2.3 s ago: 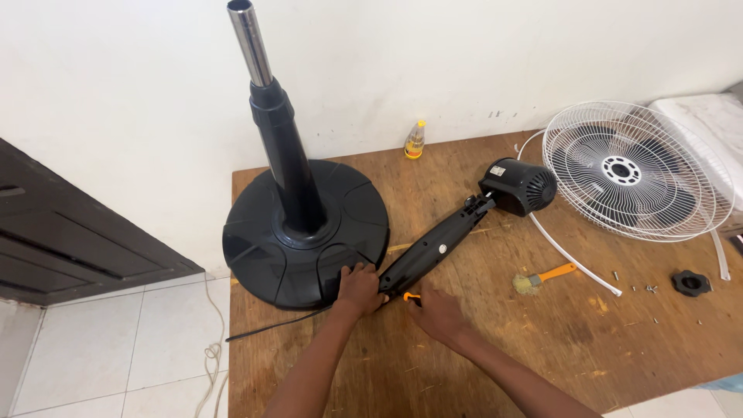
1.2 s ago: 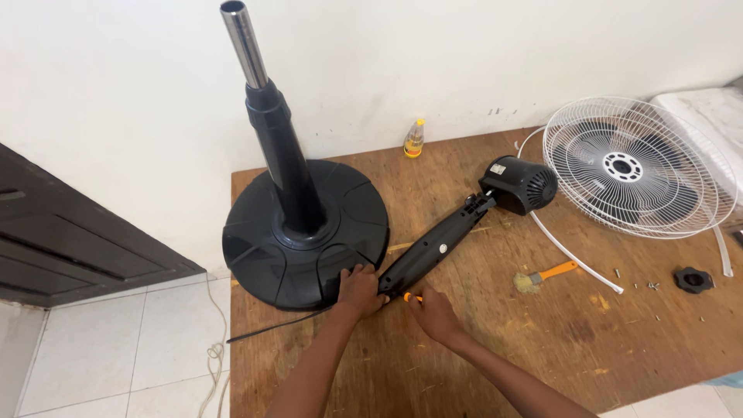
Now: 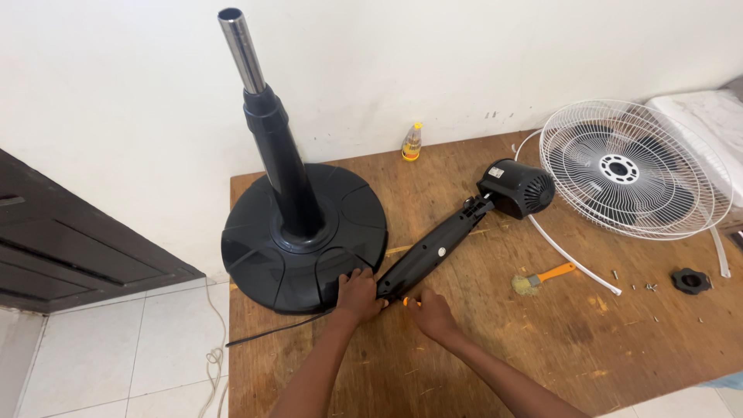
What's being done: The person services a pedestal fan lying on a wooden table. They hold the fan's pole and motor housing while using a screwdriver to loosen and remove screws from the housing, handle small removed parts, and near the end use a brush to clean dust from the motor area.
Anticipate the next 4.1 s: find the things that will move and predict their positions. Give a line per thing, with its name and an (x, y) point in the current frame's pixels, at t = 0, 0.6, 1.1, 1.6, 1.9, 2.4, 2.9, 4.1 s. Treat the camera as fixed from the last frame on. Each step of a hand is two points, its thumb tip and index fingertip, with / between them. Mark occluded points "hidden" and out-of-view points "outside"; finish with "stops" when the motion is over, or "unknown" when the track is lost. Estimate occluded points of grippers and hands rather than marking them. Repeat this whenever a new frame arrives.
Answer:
orange and black screwdriver: (412, 303) (412, 300) (410, 302) (406, 301) (412, 300) (415, 303) (401, 300) (405, 288)
right hand: (405, 297)/(415, 301) (412, 298)/(419, 311) (410, 304)/(413, 295) (416, 310)/(410, 300) (403, 296)/(411, 303) (412, 298)/(414, 310) (403, 305)/(398, 292) (404, 295)/(412, 297)

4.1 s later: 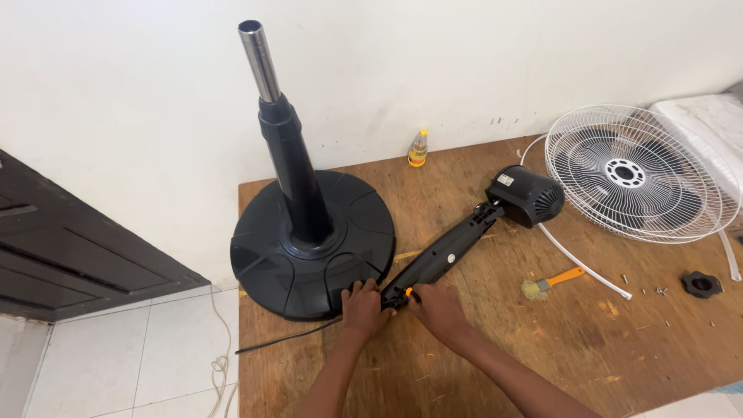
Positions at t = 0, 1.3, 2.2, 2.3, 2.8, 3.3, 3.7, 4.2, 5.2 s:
orange and black screwdriver: (412, 294) (407, 297) (406, 292) (406, 291) (406, 293) (406, 293) (405, 294) (432, 291) (472, 333)
left hand: (393, 314)/(379, 301) (389, 327)/(379, 311) (383, 324)/(374, 303) (380, 324)/(373, 302) (380, 324)/(372, 299) (381, 322)/(374, 302) (384, 323)/(374, 299) (393, 306)/(372, 285) (466, 257)/(448, 235)
right hand: (412, 301)/(419, 302) (403, 303)/(413, 310) (398, 286)/(407, 291) (397, 282)/(406, 291) (397, 287)/(406, 292) (397, 290)/(407, 290) (400, 297)/(404, 292) (423, 288)/(430, 288) (528, 263)/(527, 260)

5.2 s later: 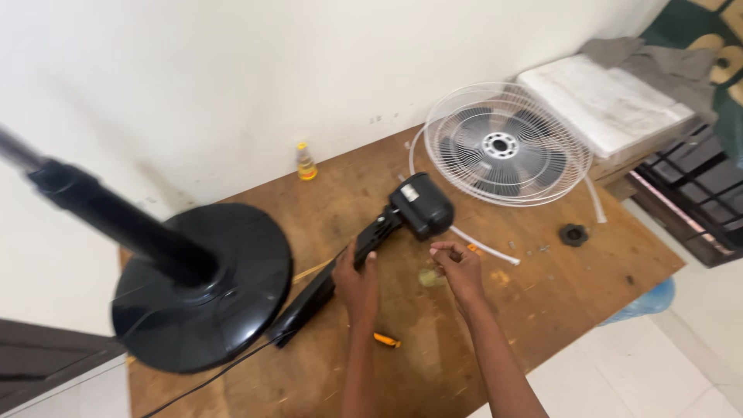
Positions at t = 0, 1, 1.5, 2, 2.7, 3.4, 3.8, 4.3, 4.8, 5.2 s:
orange and black screwdriver: (384, 339) (384, 339) (384, 339) (384, 339) (384, 339) (384, 339) (384, 339) (384, 339) (384, 339) (361, 327)
black fan motor with long neck housing: (367, 243) (354, 252) (354, 252) (354, 252) (371, 238) (372, 246) (361, 240) stops
small metal screw: hidden (525, 300) (520, 294) (535, 197) (362, 250) (353, 269) (332, 264) (323, 319) (312, 328) hidden
left hand: (374, 256)/(354, 239) (516, 297)/(516, 293) (519, 292)/(515, 287) (534, 205)/(530, 186) (313, 302)/(294, 278) (324, 348)/(315, 336) (314, 345)/(295, 317) (310, 334)/(297, 326) stops
right hand: (431, 248)/(431, 245) (529, 301)/(528, 295) (526, 285)/(526, 283) (544, 193)/(539, 195) (367, 247)/(367, 249) (347, 267)/(351, 266) (319, 262)/(328, 265) (315, 318)/(318, 319) (309, 321)/(316, 326) (357, 306)/(360, 300)

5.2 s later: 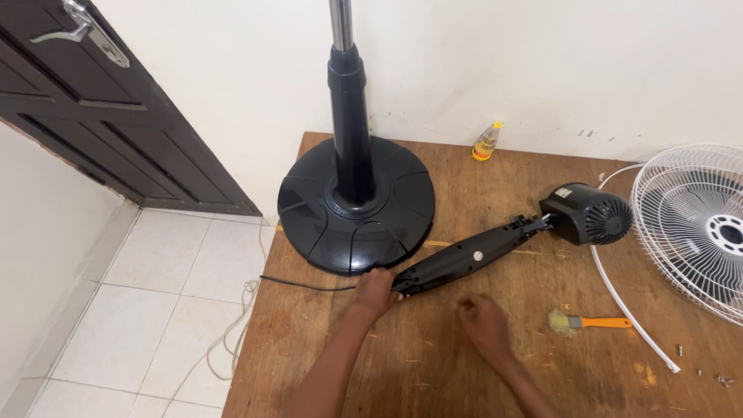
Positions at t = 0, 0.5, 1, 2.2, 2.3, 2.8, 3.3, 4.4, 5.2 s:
orange and black screwdriver: (465, 322) (450, 299) (429, 285) (452, 290) (439, 298) (422, 302) (422, 292) (419, 278) (416, 279)
right hand: (455, 303)/(460, 300) (450, 305)/(450, 297) (429, 286)/(430, 282) (438, 295)/(441, 296) (430, 303)/(431, 300) (415, 304)/(417, 301) (409, 290)/(416, 298) (419, 278)/(418, 276) (413, 283)/(414, 279)

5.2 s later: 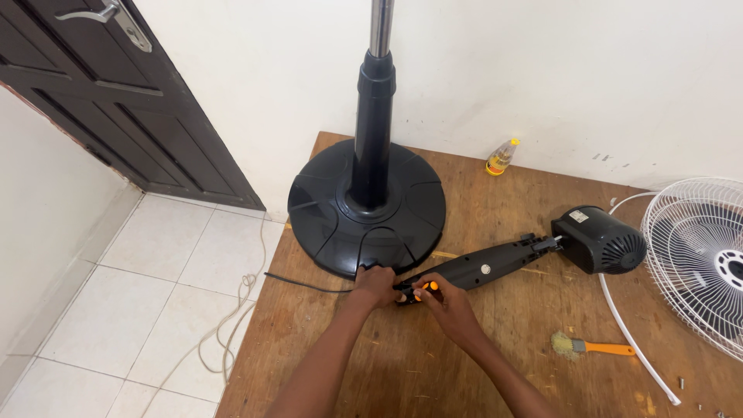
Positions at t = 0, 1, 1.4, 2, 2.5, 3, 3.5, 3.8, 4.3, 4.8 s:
left hand: (403, 300)/(395, 293) (403, 298)/(396, 287) (406, 304)/(398, 296) (413, 309)/(399, 304) (413, 306)/(395, 306) (415, 305)/(412, 288) (413, 304)/(416, 283) (414, 305)/(400, 302) stops
right hand: (416, 293)/(418, 288) (410, 287)/(426, 280) (426, 291)/(419, 278) (432, 304)/(435, 287) (431, 301)/(437, 280) (424, 295)/(433, 284) (431, 301)/(419, 275) (430, 298)/(429, 281) (422, 296)/(427, 280) (430, 303)/(419, 286)

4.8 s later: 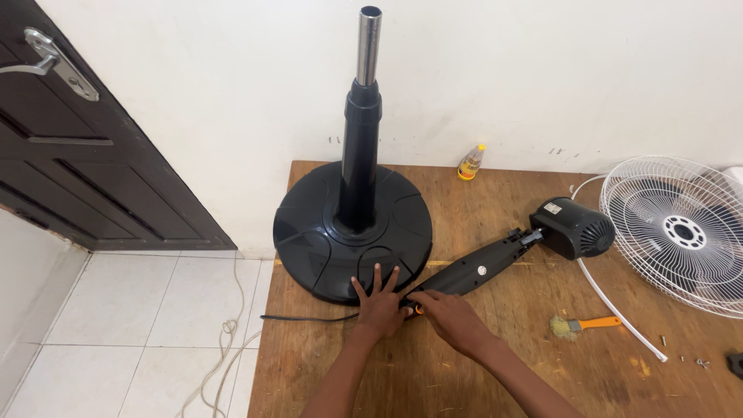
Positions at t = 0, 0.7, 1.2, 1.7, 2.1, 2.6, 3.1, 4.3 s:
left hand: (406, 314)/(394, 314) (411, 309)/(404, 297) (409, 314)/(391, 318) stops
right hand: (428, 311)/(414, 297) (426, 307)/(420, 285) (414, 303)/(437, 305) (434, 309)/(435, 302) (422, 307)/(439, 303) (421, 311)/(436, 304) (426, 312)/(428, 302) (435, 310)/(427, 299)

